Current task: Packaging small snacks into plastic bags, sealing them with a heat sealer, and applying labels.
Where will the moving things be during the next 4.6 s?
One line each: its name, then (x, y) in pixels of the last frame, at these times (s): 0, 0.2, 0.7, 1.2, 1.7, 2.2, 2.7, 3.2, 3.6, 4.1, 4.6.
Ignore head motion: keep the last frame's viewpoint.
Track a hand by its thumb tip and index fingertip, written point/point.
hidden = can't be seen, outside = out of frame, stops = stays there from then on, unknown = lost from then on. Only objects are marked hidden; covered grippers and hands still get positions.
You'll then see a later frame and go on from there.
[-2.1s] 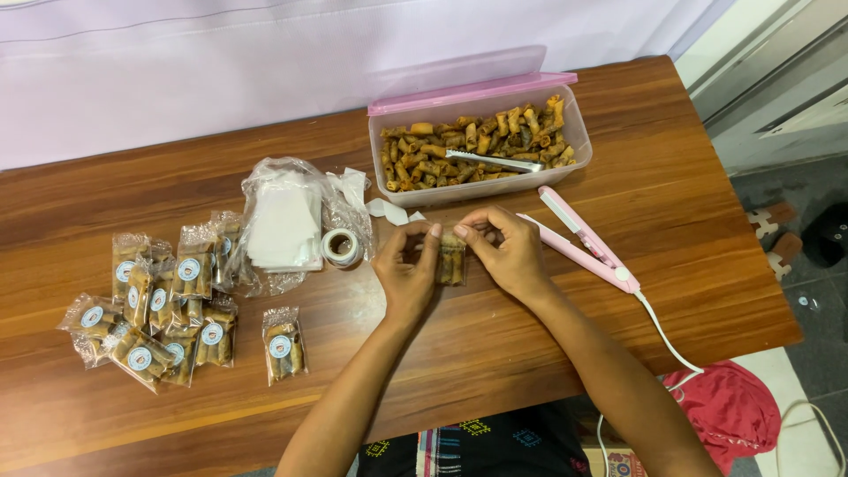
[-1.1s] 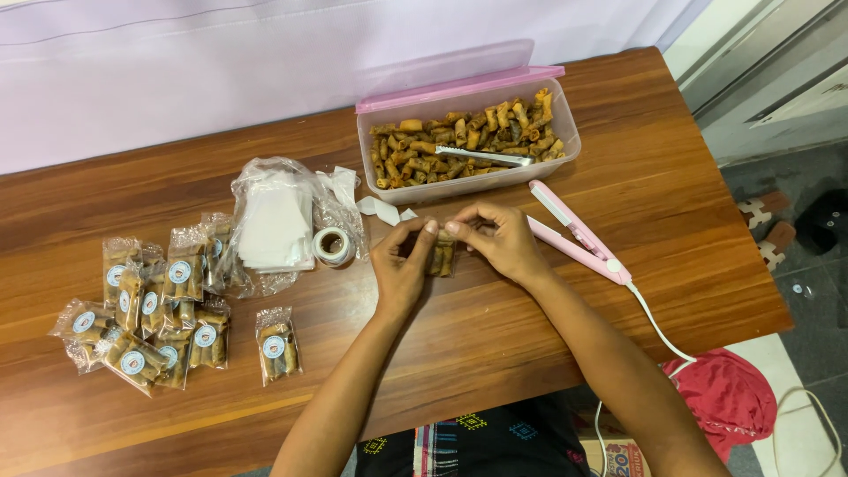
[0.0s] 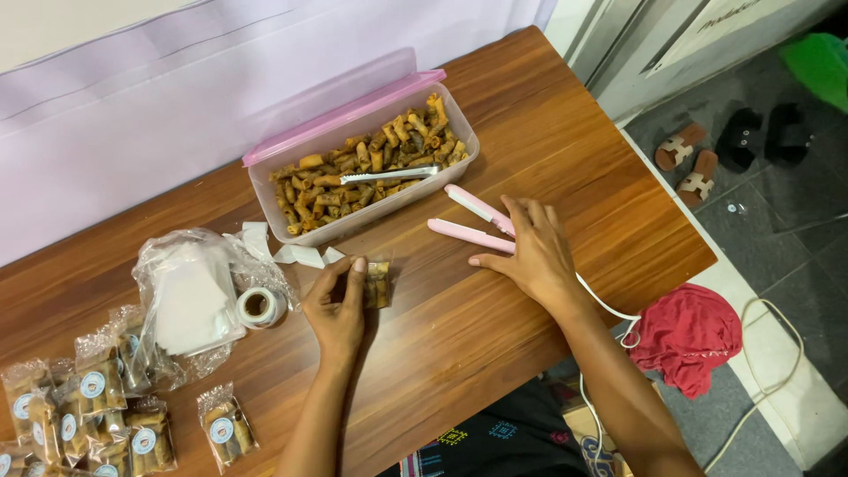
small clear bag of snack rolls: (376, 282) (376, 282) (353, 276) (353, 282) (360, 285) (363, 285) (363, 286) (365, 284) (358, 280) (353, 278) (351, 280)
pink heat sealer: (501, 233) (502, 232) (441, 242) (413, 256) (411, 257) (411, 257) (409, 257) (408, 258) (429, 237) (439, 239) (435, 247)
left hand: (363, 260)/(360, 254) (361, 261)/(361, 255) (336, 254)/(334, 248) (341, 255)/(341, 248) (349, 257)/(350, 250) (350, 261)/(352, 254) (350, 262)/(353, 254) (348, 266)/(346, 258) (338, 263)/(336, 259) (333, 262)/(331, 258) (328, 263)/(323, 262)
right hand: (478, 264)/(504, 198) (479, 252)/(495, 208) (435, 260)/(433, 227) (402, 274)/(409, 242) (399, 275)/(409, 250) (400, 271)/(410, 250) (398, 270)/(406, 251) (399, 270)/(406, 252) (417, 253)/(429, 229) (429, 259)/(435, 217) (419, 263)/(418, 210)

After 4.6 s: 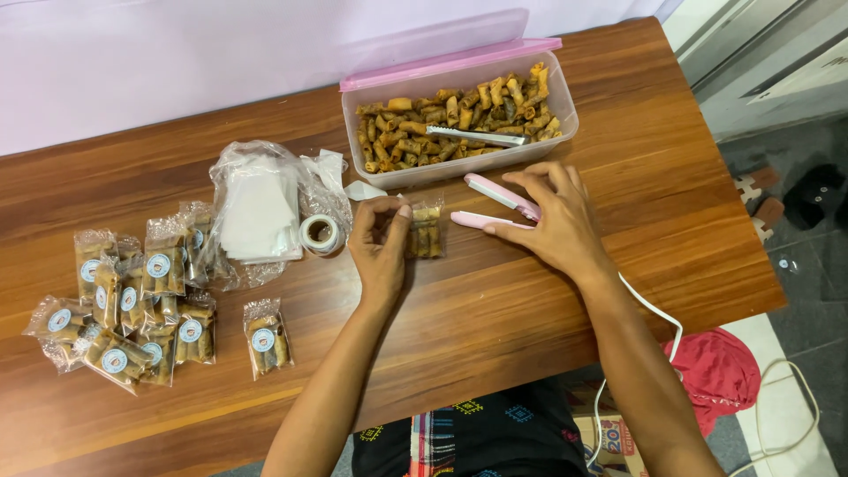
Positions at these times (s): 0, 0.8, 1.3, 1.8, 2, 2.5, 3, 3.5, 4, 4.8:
small clear bag of snack rolls: (424, 229) (403, 238) (415, 207) (422, 203) (426, 204) (400, 200) (401, 201) stops
pink heat sealer: (519, 216) (531, 223) (531, 223) (525, 218) (522, 218) (481, 211) (468, 204) (469, 204) stops
left hand: (406, 207)/(402, 204) (401, 206)/(399, 215) (407, 211)/(400, 198) (413, 206)/(411, 192) (422, 213)/(416, 194) (404, 206)/(394, 188) (404, 201)/(393, 184) (407, 201)/(395, 184) (411, 202)/(399, 185) (413, 203)/(401, 184)
right hand: (492, 230)/(505, 177) (406, 233)/(406, 201) (435, 219)/(441, 198) (507, 246)/(521, 191) (505, 240)/(516, 196) (469, 232)/(471, 192) (457, 221)/(459, 191) (459, 219)/(461, 194) (463, 218)/(466, 192) (465, 220)/(468, 193)

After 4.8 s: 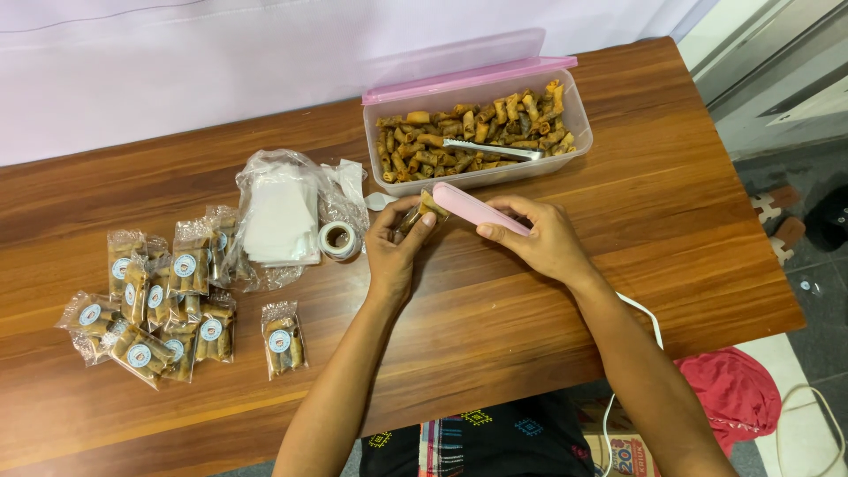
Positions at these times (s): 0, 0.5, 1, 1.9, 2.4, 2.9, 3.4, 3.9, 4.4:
small clear bag of snack rolls: (424, 209) (422, 214) (434, 219) (434, 214) (442, 213) (442, 215) (439, 224) (413, 264) (413, 263)
pink heat sealer: (490, 216) (485, 215) (488, 216) (506, 210) (565, 219) (564, 220) (576, 237) stops
left hand: (430, 212)/(418, 194) (435, 212)/(423, 194) (444, 219)/(430, 200) (438, 217)/(427, 197) (444, 221)/(430, 200) (449, 221)/(434, 198) (438, 228)/(428, 213) (414, 281)/(400, 261) (412, 278)/(399, 262)
right hand: (480, 230)/(483, 203) (476, 233)/(480, 201) (478, 231)/(482, 206) (497, 232)/(502, 196) (554, 246)/(566, 202) (551, 245)/(565, 196) (460, 233)/(461, 218) (431, 268)/(429, 255) (432, 268)/(430, 257)

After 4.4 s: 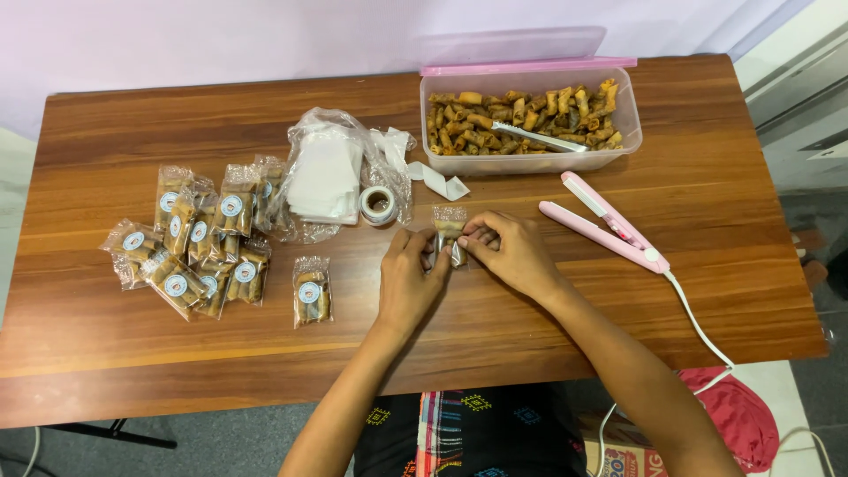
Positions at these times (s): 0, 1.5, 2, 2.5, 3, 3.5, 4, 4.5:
roll of sticker labels: (379, 204) (403, 219) (404, 218) (402, 219) (403, 217) (389, 189) (371, 195) (373, 196)
round light-blue sticker: hidden (435, 201) (435, 202) (437, 200) (437, 199) (445, 206) (452, 206) (450, 227)
left hand: (445, 250)/(434, 233) (434, 204)/(416, 203) (434, 206)/(417, 204) (433, 204)/(414, 200) (435, 204)/(414, 203) (397, 201)/(392, 192) (377, 215)/(388, 199) (417, 220)/(423, 212)
right hand: (466, 242)/(466, 231) (445, 212)/(444, 202) (449, 210)/(448, 201) (455, 210)/(452, 204) (456, 210)/(450, 213) (450, 210)/(453, 210) (455, 205)/(459, 199) (457, 228)/(458, 219)

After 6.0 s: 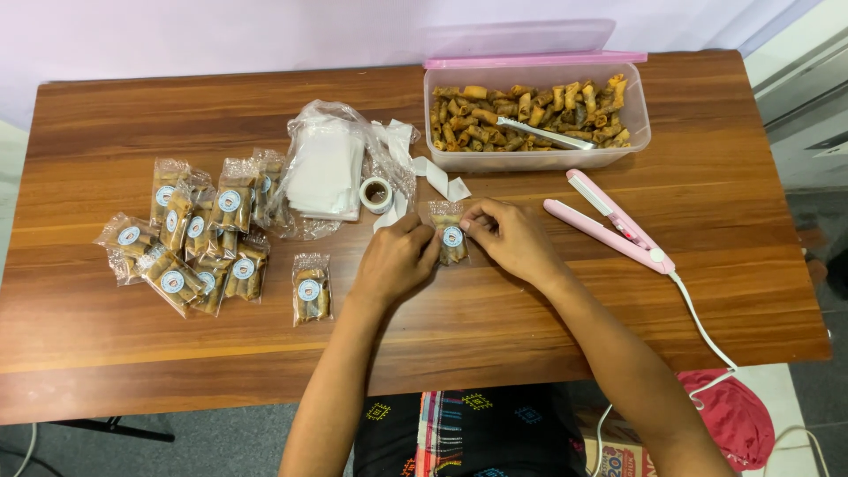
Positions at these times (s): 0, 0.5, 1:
left hand: (441, 234)/(428, 244) (449, 234)/(433, 242) (454, 259)/(428, 223)

